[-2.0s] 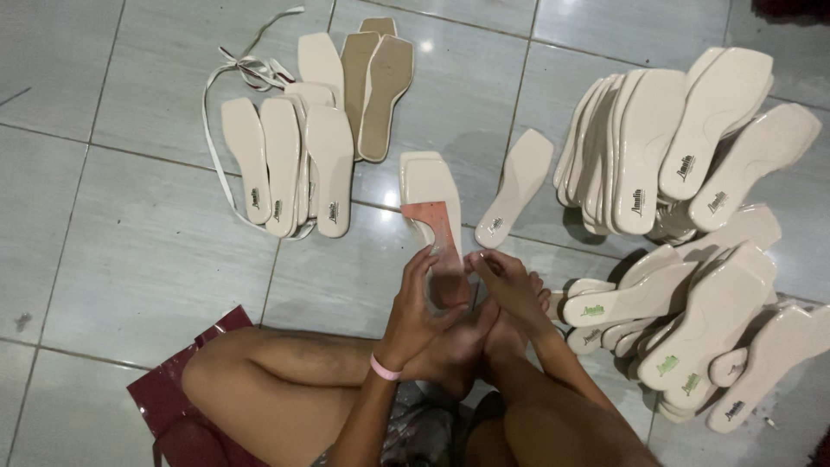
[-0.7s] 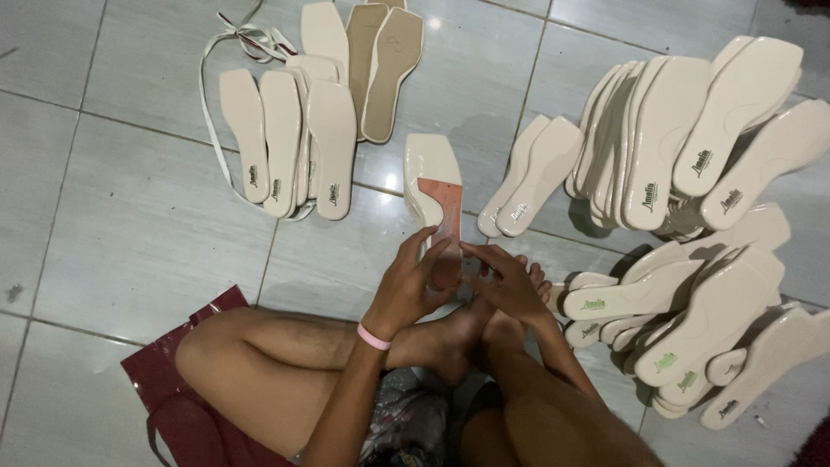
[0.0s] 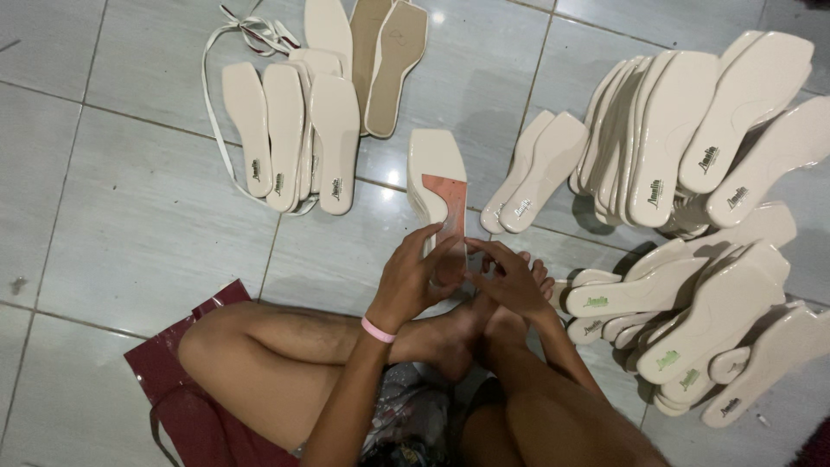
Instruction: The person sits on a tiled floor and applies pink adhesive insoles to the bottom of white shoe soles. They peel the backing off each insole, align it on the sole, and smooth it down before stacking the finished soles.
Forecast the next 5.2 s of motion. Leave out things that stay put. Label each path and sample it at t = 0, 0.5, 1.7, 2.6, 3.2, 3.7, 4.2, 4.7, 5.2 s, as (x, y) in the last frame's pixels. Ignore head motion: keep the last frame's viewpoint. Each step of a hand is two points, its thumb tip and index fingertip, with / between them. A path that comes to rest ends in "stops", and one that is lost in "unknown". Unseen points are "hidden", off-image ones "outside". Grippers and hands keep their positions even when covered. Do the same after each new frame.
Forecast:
cream insole with logo: (438, 202) (438, 202) (438, 202) (547, 170) stops
left hand: (456, 284)/(456, 234) (451, 285)/(453, 242) (457, 285)/(453, 240) (452, 296)/(434, 234) (450, 293)/(443, 235) (448, 293)/(448, 240) (448, 290)/(449, 239) (450, 292)/(450, 244) (447, 289)/(448, 251)
right hand: (466, 278)/(469, 236) (497, 206)/(487, 212) (518, 184)/(504, 189) (539, 225)/(555, 209) (463, 277)/(462, 241) (462, 281)/(463, 241) (506, 207)/(497, 208) (461, 223)/(450, 220) (446, 207)/(435, 193)

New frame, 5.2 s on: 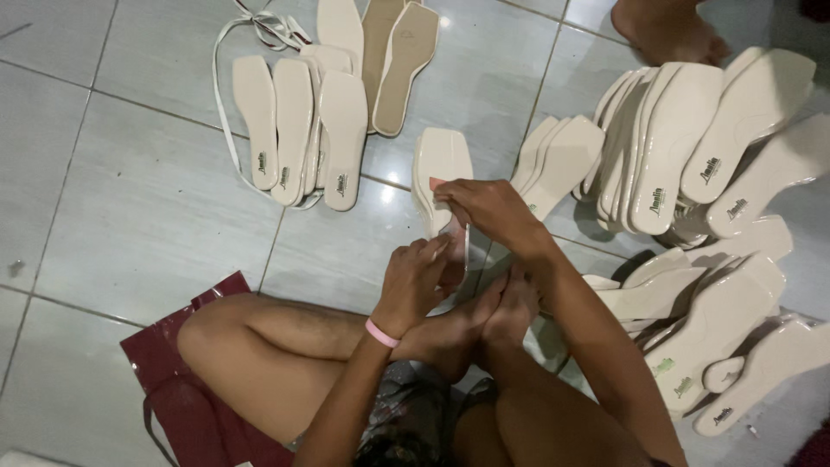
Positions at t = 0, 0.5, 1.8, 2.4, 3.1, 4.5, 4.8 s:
cream insole with logo: (445, 204) (447, 207) (548, 166) stops
thin white pen: (467, 239) hidden hidden hidden hidden (472, 229) (458, 185)
left hand: (449, 288)/(452, 251) (462, 291)/(441, 228) (458, 291)/(458, 234) (457, 296)/(455, 237) (457, 297)/(460, 244) (454, 291)/(449, 275) (453, 291)/(455, 251)
right hand: (451, 206)/(441, 193) (475, 243)/(475, 238) (508, 247)/(513, 225) (472, 260)/(474, 226) (469, 263)/(473, 221) (472, 216)/(462, 208) (488, 184)/(476, 188)

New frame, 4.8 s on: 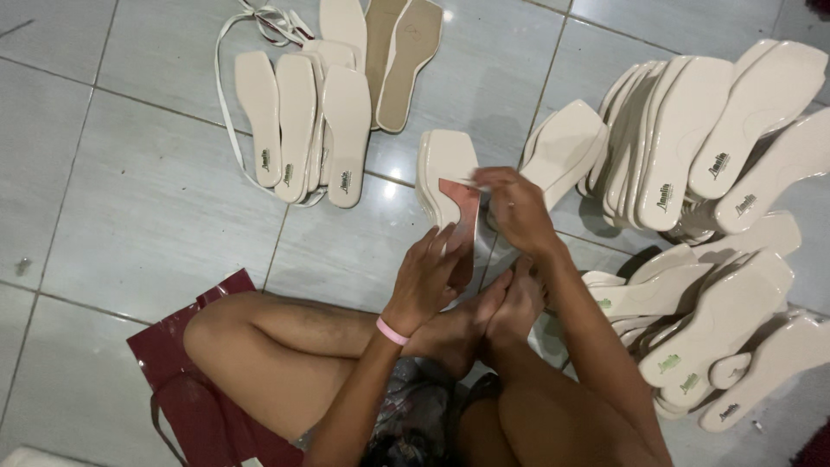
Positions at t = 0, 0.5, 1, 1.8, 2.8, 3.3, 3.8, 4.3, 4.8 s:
cream insole with logo: (450, 204) (458, 206) (547, 159) stops
cream insole with logo: hidden hidden (451, 206) (451, 206) (451, 206) (451, 206) (483, 215) (559, 167) (555, 166)
thin white pen: (463, 182) hidden hidden hidden (471, 232) hidden hidden hidden hidden
left hand: (455, 288)/(459, 249) (472, 295)/(447, 227) (463, 290)/(459, 230) (462, 288)/(463, 233) (459, 284)/(456, 260) (464, 282)/(457, 236) (486, 293)/(460, 225) (453, 287)/(453, 233) (456, 290)/(456, 238)
right hand: (493, 182)/(481, 185) (485, 240)/(483, 240) (505, 241)/(510, 222) (474, 270)/(475, 233) (474, 217)/(461, 211) (503, 201)/(499, 205) (504, 227)/(495, 229) (511, 239)/(522, 214) (472, 273)/(474, 234)

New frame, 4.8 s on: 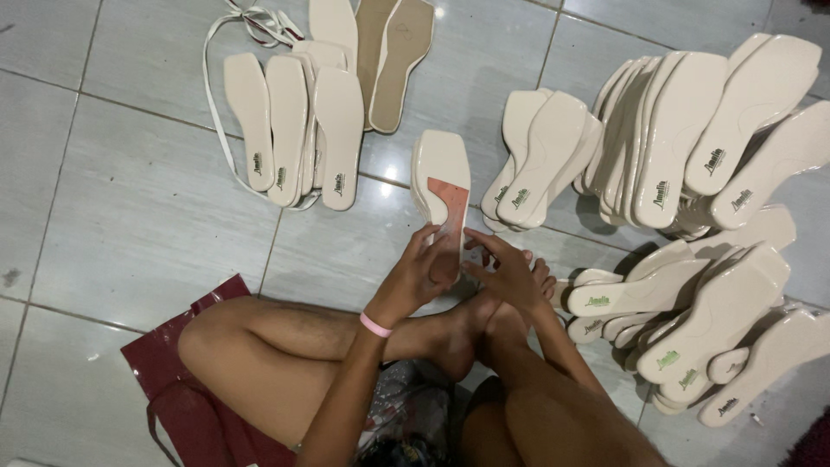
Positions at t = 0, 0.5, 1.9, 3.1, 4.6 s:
right hand: (466, 269)/(465, 230) (465, 270)/(465, 226) (455, 207)/(450, 201) (497, 227)/(505, 208) (457, 266)/(461, 222)

